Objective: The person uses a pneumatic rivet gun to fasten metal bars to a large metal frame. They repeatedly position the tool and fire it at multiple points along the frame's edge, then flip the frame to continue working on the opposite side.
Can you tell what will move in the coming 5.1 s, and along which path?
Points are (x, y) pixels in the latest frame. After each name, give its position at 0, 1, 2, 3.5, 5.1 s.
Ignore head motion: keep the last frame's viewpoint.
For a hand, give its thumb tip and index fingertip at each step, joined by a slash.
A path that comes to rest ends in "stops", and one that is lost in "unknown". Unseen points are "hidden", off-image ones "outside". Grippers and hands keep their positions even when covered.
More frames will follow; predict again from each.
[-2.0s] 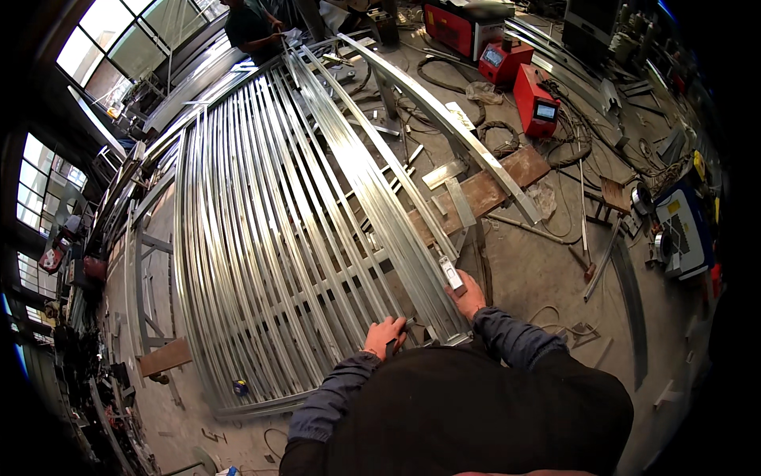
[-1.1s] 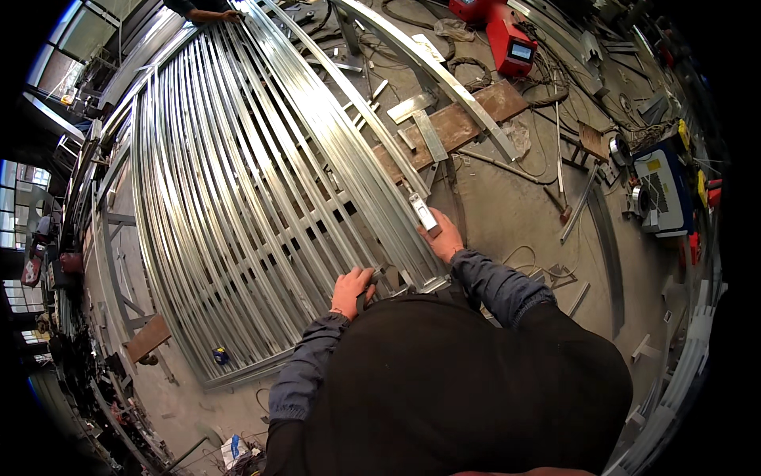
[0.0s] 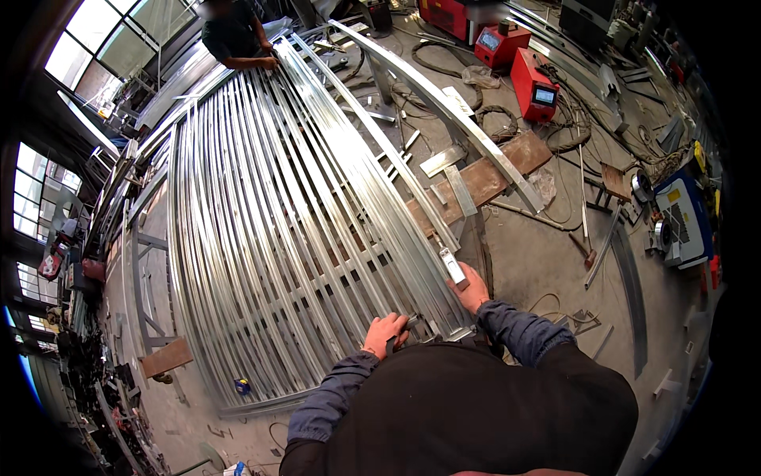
silver handheld gun tool with hose: (453, 267) (453, 267) (456, 269) (456, 267) (454, 323)
right hand: (448, 281)/(458, 262) (449, 282)/(458, 262) (450, 281)/(461, 262) (449, 280)/(460, 260) (443, 338)/(445, 326)

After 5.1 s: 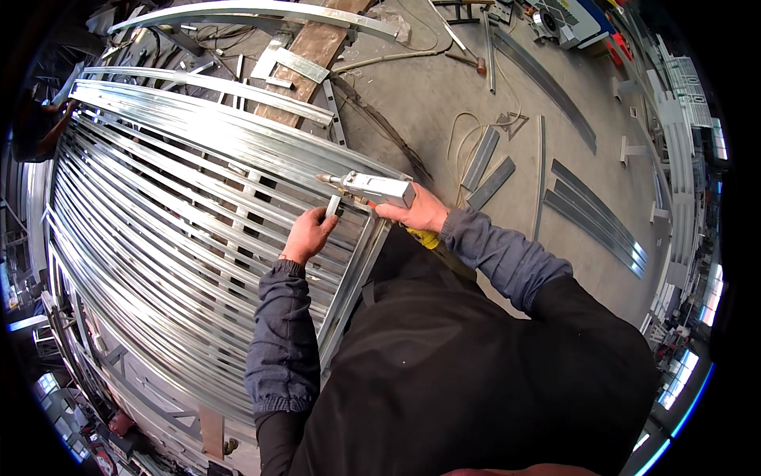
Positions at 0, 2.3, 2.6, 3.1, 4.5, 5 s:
silver handheld gun tool with hose: (378, 188) (382, 194) (380, 189) (365, 177) (416, 232) (392, 166)
right hand: (378, 211)/(373, 198) (386, 214)/(377, 190) (385, 210)/(377, 187) (370, 198)/(364, 173) (422, 252)/(412, 223) (391, 191)/(383, 164)

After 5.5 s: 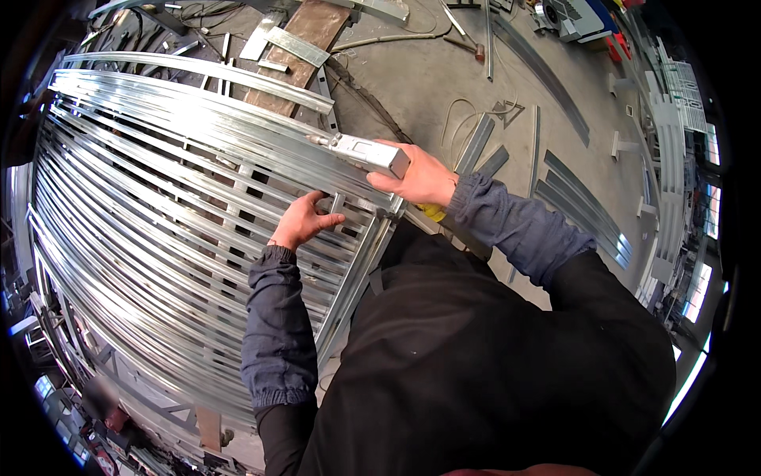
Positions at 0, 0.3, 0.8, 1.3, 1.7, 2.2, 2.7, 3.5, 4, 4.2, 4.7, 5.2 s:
silver handheld gun tool with hose: (371, 155) (377, 154) (384, 160) (392, 163) (409, 157) (401, 188) (372, 188) (337, 199) (337, 207) (336, 208) (335, 211) (339, 215)
left hand: (342, 217)/(326, 198) (342, 216)/(327, 198) (344, 217)/(326, 200) (321, 210)/(325, 201) (318, 209)/(325, 197) (317, 208)/(321, 194) (323, 207)/(324, 196) (329, 207)/(324, 192) stops
right hand: (372, 180)/(365, 150) (379, 178)/(371, 152) (386, 183)/(377, 156) (393, 187)/(385, 158) (417, 186)/(402, 164) (423, 207)/(404, 189) (399, 195)/(385, 183) (358, 204)/(363, 184) (357, 207)/(357, 188) (357, 210)/(356, 189) (357, 214)/(353, 194) (361, 216)/(354, 201)

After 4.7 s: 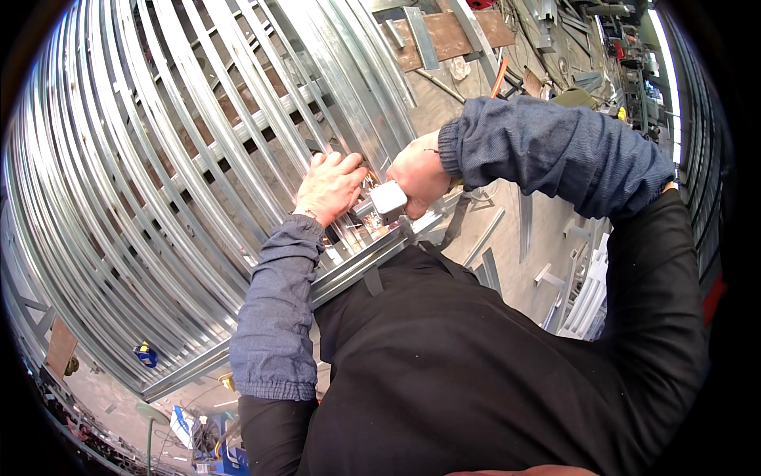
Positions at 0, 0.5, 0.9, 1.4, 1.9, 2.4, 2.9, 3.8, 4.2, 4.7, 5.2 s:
silver handheld gun tool with hose: (388, 200) (390, 207) (393, 211) (402, 218) (409, 223) (476, 185) (431, 192) (395, 200) (392, 203) (399, 214) (425, 205)
right hand: (418, 218)/(413, 196) (419, 221)/(411, 203) (419, 223)/(412, 205) (427, 228)/(409, 207) (438, 233)/(416, 212) (497, 219)/(471, 195) (452, 221)/(443, 200) (419, 219)/(419, 197) (418, 224)/(413, 202) (423, 229)/(412, 208) (451, 230)/(439, 208)

